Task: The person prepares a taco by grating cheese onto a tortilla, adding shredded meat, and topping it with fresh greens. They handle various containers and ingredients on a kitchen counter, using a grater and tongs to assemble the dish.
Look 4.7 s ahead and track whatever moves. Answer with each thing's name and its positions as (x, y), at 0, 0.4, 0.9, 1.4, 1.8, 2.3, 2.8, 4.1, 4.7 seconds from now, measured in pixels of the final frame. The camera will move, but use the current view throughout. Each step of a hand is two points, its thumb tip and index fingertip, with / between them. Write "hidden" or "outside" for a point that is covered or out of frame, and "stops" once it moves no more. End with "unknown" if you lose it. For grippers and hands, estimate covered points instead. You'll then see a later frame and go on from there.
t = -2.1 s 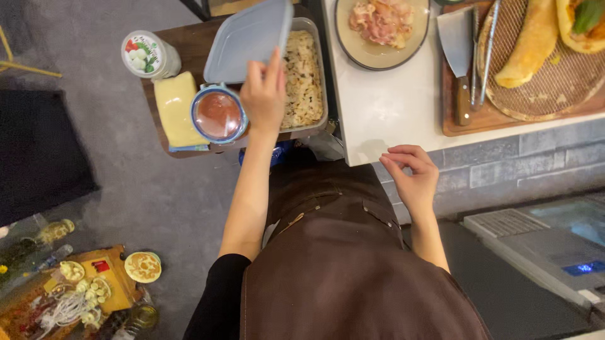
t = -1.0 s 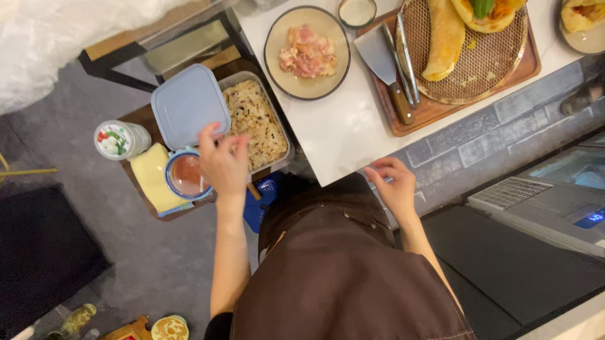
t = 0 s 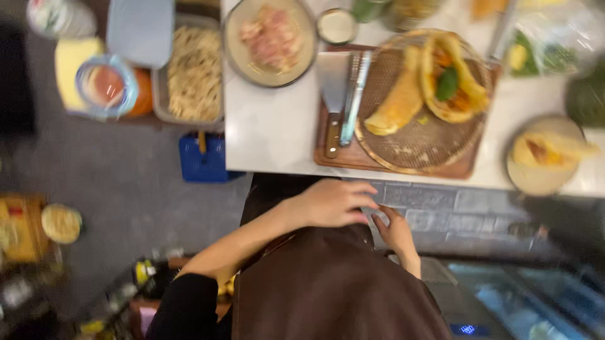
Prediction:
white plastic spoon: hidden hidden hidden outside outside outside (211, 69) (281, 119) (339, 136)
left hand: (369, 224)/(375, 211) (232, 192)/(229, 188) (256, 157)/(257, 145) outside outside outside (147, 83)/(167, 76) (231, 98)/(241, 102) (294, 125)/(301, 126)
right hand: (373, 214)/(378, 203) (382, 111)/(382, 105) unknown

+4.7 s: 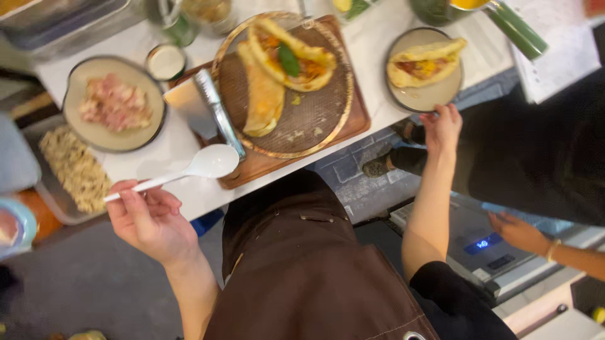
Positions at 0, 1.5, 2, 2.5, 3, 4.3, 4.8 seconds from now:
white plastic spoon: (180, 176) (40, 218) (39, 203) (64, 198) (70, 193) (88, 197) (43, 219)
beige plate with a folded stuffed flatbread: (424, 70) (127, 198) (130, 197) (129, 192) (124, 193) (126, 196) (112, 190)
left hand: (121, 194)/(136, 188) (37, 225)/(32, 220) (43, 208)/(37, 206) (62, 209)/(61, 204) (63, 206)/(65, 200) (73, 209)/(80, 202) (22, 240)/(29, 233)
right hand: (437, 104)/(438, 98) (195, 229)/(195, 209) (197, 226)/(196, 209) (197, 220)/(195, 202) (191, 219)/(188, 194) (191, 220)/(189, 198) (177, 210)/(175, 193)

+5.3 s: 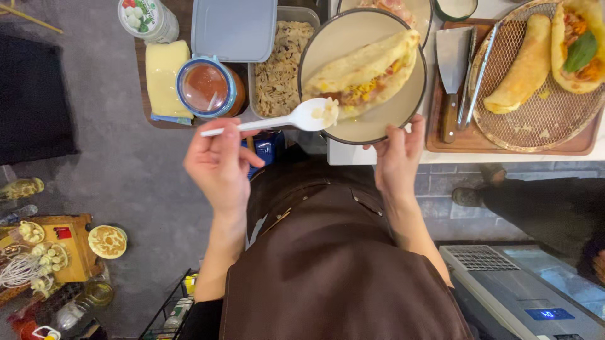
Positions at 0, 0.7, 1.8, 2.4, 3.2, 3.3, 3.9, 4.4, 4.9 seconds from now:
white plastic spoon: (277, 122) (315, 115) (290, 130) (278, 131) (275, 84) (278, 84) (277, 86) (278, 89) (276, 103)
beige plate with a folded stuffed flatbread: (363, 76) (346, 81) (347, 87) (348, 85) (429, 91) (427, 93) (426, 88) (421, 88) (383, 74)
left hand: (229, 127)/(235, 123) (290, 129)/(283, 124) (271, 143)/(262, 143) (248, 144)/(240, 138) (270, 93)/(267, 87) (273, 92)/(270, 86) (261, 91)/(262, 88) (255, 95)/(258, 93) (231, 112)/(236, 108)
right hand: (390, 125)/(401, 112) (373, 130)/(382, 119) (374, 134)/(384, 124) (376, 131)/(386, 122) (441, 152)/(462, 131) (440, 153)/(458, 133) (439, 149)/(460, 130) (436, 145)/(453, 129) (400, 126)/(413, 116)

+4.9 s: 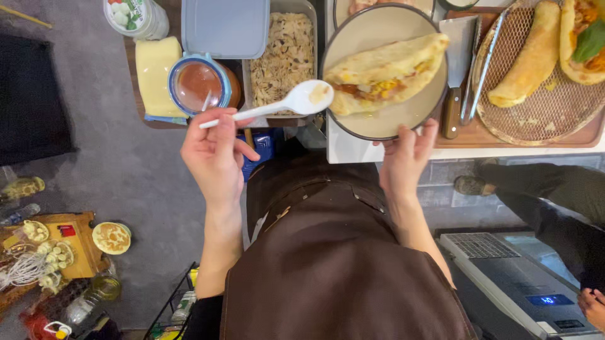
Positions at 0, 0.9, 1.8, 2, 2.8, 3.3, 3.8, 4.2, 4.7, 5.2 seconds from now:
white plastic spoon: (273, 108) (321, 118) (260, 101) (271, 97) (292, 99) (293, 107) (278, 106) (252, 118) (282, 123) (286, 118)
beige plate with a folded stuffed flatbread: (385, 72) (350, 78) (416, 86) (431, 87) (418, 93) (417, 92) (409, 88) (379, 74) (353, 76) (353, 78)
left hand: (227, 120)/(231, 114) (295, 138)/(288, 130) (249, 109)/(245, 104) (260, 104)/(257, 100) (288, 111)/(287, 107) (282, 119)/(281, 113) (255, 116)/(257, 113) (217, 136)/(219, 132) (262, 128)/(254, 128) (278, 115)/(268, 119)
right hand: (403, 126)/(417, 115) (373, 130)/(383, 120) (429, 145)/(451, 123) (443, 149)/(467, 127) (435, 154)/(455, 134) (433, 153)/(453, 133) (426, 147)/(444, 129) (400, 128)/(414, 116) (378, 127)/(389, 117) (378, 128)/(389, 121)

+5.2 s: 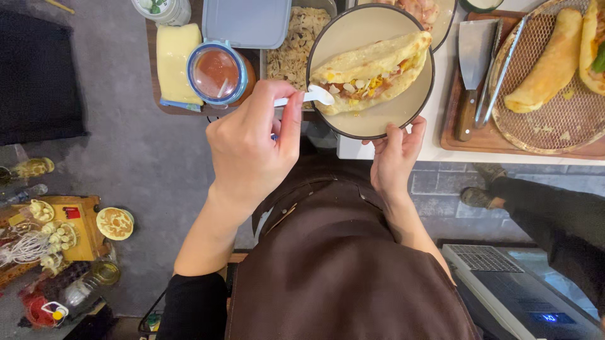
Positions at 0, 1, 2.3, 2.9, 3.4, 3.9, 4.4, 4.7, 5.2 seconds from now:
white plastic spoon: (307, 96) (297, 93) (299, 89) (304, 90) (304, 87) (276, 112) (356, 101) (363, 102) (335, 123)
beige plate with a folded stuffed flatbread: (371, 72) (441, 83) (429, 85) (427, 85) (425, 83) (406, 67) (367, 74) (368, 74) (380, 73)
left hand: (299, 93)/(289, 96) (285, 100)/(285, 95) (284, 93)/(285, 89) (288, 97)/(289, 92) (281, 94)/(283, 90) (245, 128)/(243, 120) (329, 112)/(326, 104) (344, 116)/(339, 108) (297, 143)/(289, 133)
right hand: (392, 123)/(403, 116) (450, 143)/(468, 128) (443, 143)/(459, 130) (441, 144)/(459, 129) (439, 141)/(456, 128) (413, 126)/(430, 116) (375, 130)/(390, 123) (375, 130)/(389, 122) (388, 131)/(402, 123)

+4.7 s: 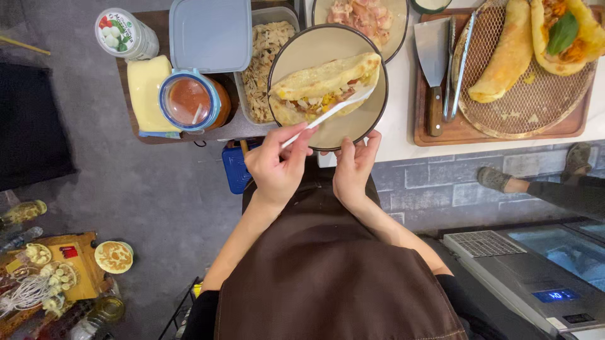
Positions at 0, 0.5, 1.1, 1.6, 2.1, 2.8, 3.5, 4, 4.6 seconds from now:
white plastic spoon: (329, 113) (303, 138) (270, 100) (278, 99) stops
beige plate with a folded stuffed flatbread: (328, 87) (339, 85) (504, 117) outside outside outside stops
metal tongs: (457, 66) (457, 66) (457, 66) (457, 66) (457, 66) (457, 66) (457, 66) (462, 58) (479, 59)
left hand: (307, 131)/(300, 124) (262, 164)/(253, 156) (274, 120)/(264, 115) (371, 120)/(366, 123) (491, 153)/(479, 155) (379, 187)/(369, 189) (597, 82)/(594, 74) (474, 87)/(461, 88) (488, 81)/(483, 88)
right hand: (346, 138)/(358, 129) (358, 137)/(371, 128) (485, 180)/(501, 173) outside outside outside outside outside outside

